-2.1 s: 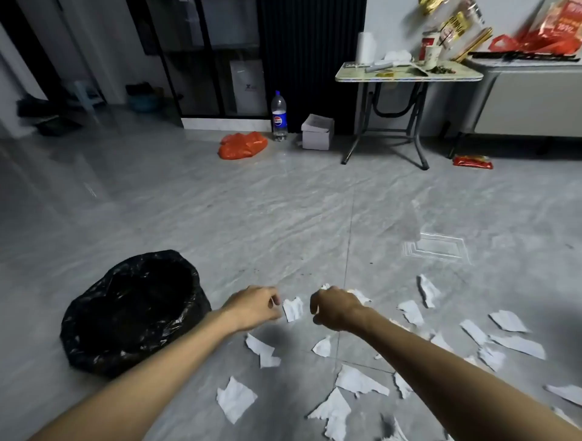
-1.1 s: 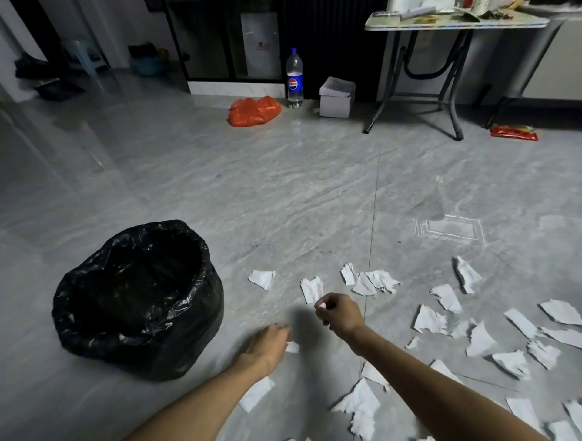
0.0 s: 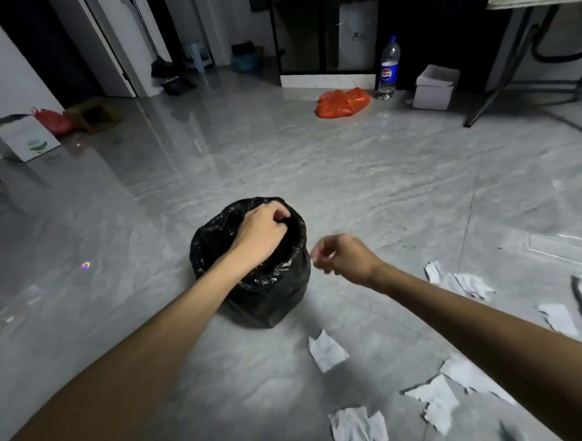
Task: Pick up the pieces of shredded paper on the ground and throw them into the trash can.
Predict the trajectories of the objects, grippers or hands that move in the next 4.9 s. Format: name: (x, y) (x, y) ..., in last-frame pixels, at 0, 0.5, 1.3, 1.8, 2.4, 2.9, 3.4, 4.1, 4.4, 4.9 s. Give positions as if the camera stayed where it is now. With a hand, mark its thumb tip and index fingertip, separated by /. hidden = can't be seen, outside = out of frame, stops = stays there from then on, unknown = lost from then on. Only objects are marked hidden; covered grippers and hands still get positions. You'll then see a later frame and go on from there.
square white paper scrap: (327, 351) (327, 351) (390, 302) (263, 231) hidden hidden hidden hidden hidden hidden
bunch of white paper scraps: (435, 400) (435, 400) (418, 328) (312, 207) hidden hidden hidden hidden hidden hidden
small white paper scrap: (341, 263) (341, 263) (341, 263) (341, 263) (341, 263) (347, 264) (352, 265) (428, 278) (420, 242) (276, 220)
small white paper scrap: (392, 280) (392, 280) (392, 280) (392, 280) (392, 280) (392, 280) (441, 275) (449, 304) (426, 270) (307, 188)
left hand: (284, 229)/(294, 219) (352, 337)/(355, 315) (379, 302)/(381, 300) (253, 240)/(257, 236) (302, 207)/(308, 195) (363, 256)/(361, 240) (348, 263)/(353, 261) (422, 284)/(426, 287) (418, 241)/(417, 242) (279, 223)/(279, 225)
right hand: (323, 277)/(316, 274) (370, 411)/(364, 402) (423, 342)/(426, 343) (310, 217)/(310, 216) (344, 219)/(337, 213) (394, 292)/(389, 273) (451, 273)/(457, 267) (456, 302)/(458, 303) (421, 273)/(423, 272) (308, 192)/(311, 188)

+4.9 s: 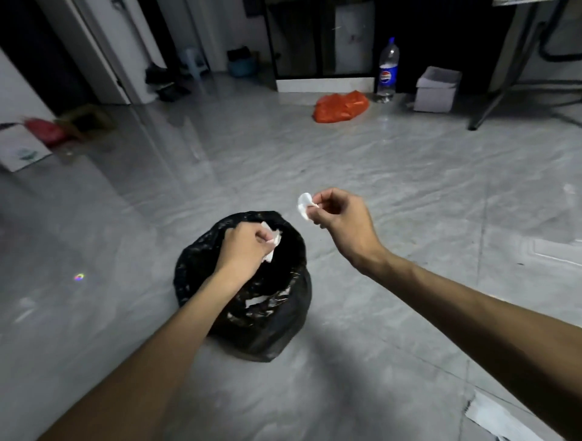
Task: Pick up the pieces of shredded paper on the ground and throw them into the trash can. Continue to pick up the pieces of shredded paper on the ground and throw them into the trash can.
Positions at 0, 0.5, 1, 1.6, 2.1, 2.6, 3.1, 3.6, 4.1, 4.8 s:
trash can with black bag: (247, 286) (247, 286) (319, 297) (360, 316) stops
large white paper scrap: (498, 418) (498, 418) (498, 418) (498, 418) outside outside outside outside (436, 254) hidden
white paper scrap: outside outside outside outside outside outside outside outside (504, 273) hidden
left hand: (274, 244)/(274, 247) (236, 256)/(246, 250) (332, 250)/(338, 251) outside outside/(501, 439) outside outside outside (424, 260)/(408, 264) (431, 251)/(439, 236)
right hand: (307, 210)/(310, 206) (284, 264)/(300, 253) (387, 283)/(388, 297) outside outside outside outside outside (516, 280)/(517, 288) (465, 274)/(457, 267)

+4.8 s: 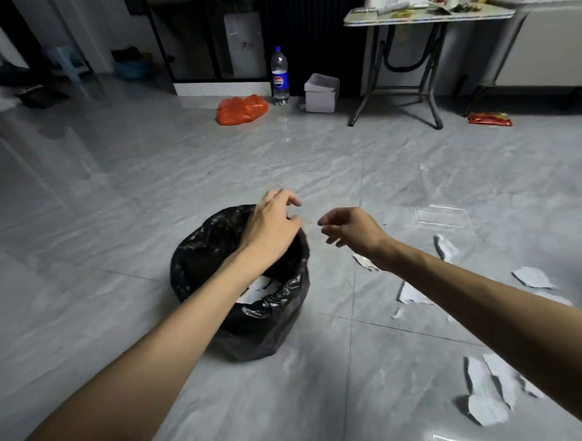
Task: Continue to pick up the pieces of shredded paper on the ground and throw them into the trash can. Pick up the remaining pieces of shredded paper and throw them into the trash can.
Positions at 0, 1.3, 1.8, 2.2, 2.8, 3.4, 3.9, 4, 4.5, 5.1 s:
white paper scrap: (414, 295) (414, 295) (415, 307) (364, 223) hidden hidden hidden hidden hidden hidden
bunch of white paper scraps: hidden (492, 400) (465, 322) (390, 251) (255, 247) hidden hidden hidden hidden hidden
left hand: (293, 216)/(299, 204) (414, 311)/(414, 314) (409, 304)/(413, 308) (365, 230)/(367, 228) (208, 243)/(230, 226) (451, 299)/(460, 285) (487, 439)/(495, 415) outside/(492, 431) outside outside
right hand: (325, 231)/(319, 228) (509, 383)/(505, 382) (482, 325)/(492, 324) (400, 244)/(407, 242) (272, 242)/(269, 233) (479, 315)/(469, 309) outside outside outside outside/(533, 436)

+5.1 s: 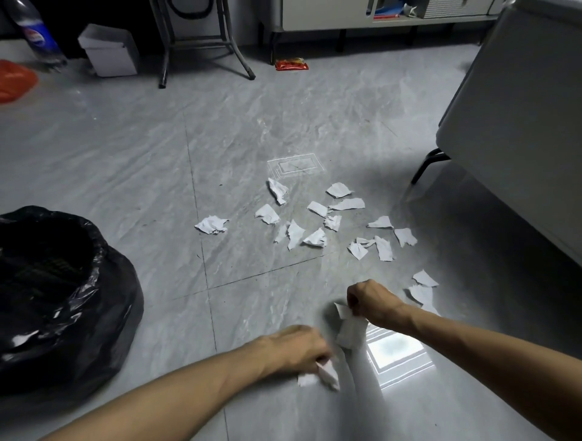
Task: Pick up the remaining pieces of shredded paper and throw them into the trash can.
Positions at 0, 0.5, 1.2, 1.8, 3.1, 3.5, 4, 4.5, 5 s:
long white paper scraps: (320, 373) (187, 209) hidden hidden hidden hidden hidden hidden hidden
bunch of white paper scraps: (350, 326) (221, 224) (4, 259) hidden hidden hidden hidden hidden hidden
crumpled white paper scrap: (316, 238) (316, 238) (316, 238) (316, 238) (310, 236) (320, 238) (246, 176) outside hidden
small white paper scraps: (425, 279) hidden hidden hidden (406, 263) (398, 286) (278, 216) (36, 208) hidden
left hand: (321, 364)/(313, 355) (178, 218)/(173, 216) outside (270, 218)/(275, 212) (309, 238)/(304, 237) (314, 239)/(313, 240) (242, 178)/(241, 177) outside (26, 243)/(34, 220)
right hand: (358, 308)/(352, 304) (231, 224)/(235, 221) (27, 233)/(21, 225) (328, 256)/(329, 248) (406, 260)/(407, 269) (399, 283)/(404, 287) (266, 207)/(275, 212) (31, 207)/(40, 206) (61, 232)/(45, 230)

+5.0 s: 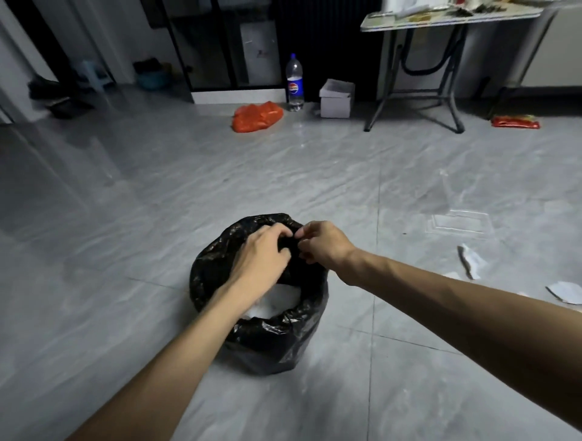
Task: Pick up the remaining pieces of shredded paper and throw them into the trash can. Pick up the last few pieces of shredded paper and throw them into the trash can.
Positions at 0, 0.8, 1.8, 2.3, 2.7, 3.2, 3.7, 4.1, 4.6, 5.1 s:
rectangular white paper scrap: outside outside outside (563, 354) (564, 397) (519, 320) (341, 194) (255, 233) hidden hidden
large white paper scrap: hidden outside outside outside outside (549, 355) (362, 209) (277, 254) hidden hidden
left hand: (291, 249)/(299, 233) outside outside (569, 356)/(561, 355) (562, 397)/(554, 392) (512, 321)/(515, 321) (345, 204)/(344, 201) (258, 240)/(259, 231) (330, 236)/(332, 226) (423, 238)/(422, 232)
right hand: (310, 247)/(302, 242) outside outside outside outside (552, 341)/(558, 343) (372, 199)/(375, 199) (293, 233)/(291, 230) (365, 221)/(357, 220) (458, 285)/(450, 269)

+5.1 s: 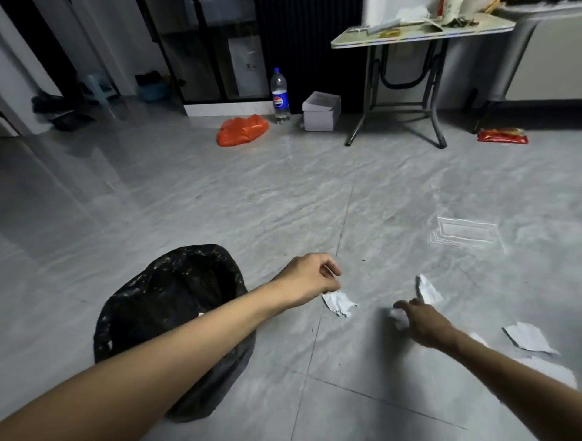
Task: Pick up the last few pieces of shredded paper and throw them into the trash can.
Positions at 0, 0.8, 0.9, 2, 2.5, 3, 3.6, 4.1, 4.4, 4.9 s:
crumpled white paper scrap: (339, 304) (373, 308) (392, 311) (275, 248) (167, 328) hidden hidden hidden hidden hidden
white paper scrap: (399, 317) (480, 377) (473, 371) (306, 264) (194, 300) hidden hidden hidden hidden hidden
rectangular white paper scrap: (480, 351) (480, 351) (480, 351) hidden hidden hidden (494, 366) (481, 356) (525, 355) (527, 312)
triangular white paper scrap: outside outside outside hidden hidden hidden (578, 435) (546, 378) outside (569, 360)
left hand: (338, 283)/(341, 275) (369, 306)/(371, 309) (397, 312)/(396, 310) (276, 250)/(270, 252) (173, 291)/(175, 276) (362, 269)/(366, 259) (508, 356)/(509, 329) (494, 352)/(486, 349) (539, 356)/(525, 345) (538, 315)/(525, 316)
right hand: (399, 326)/(396, 306) (487, 380)/(489, 387) (480, 375)/(482, 383) (304, 268)/(300, 261) (203, 295)/(191, 271) (381, 284)/(379, 285) outside (560, 382)/(555, 379) outside (566, 368)/(564, 378)

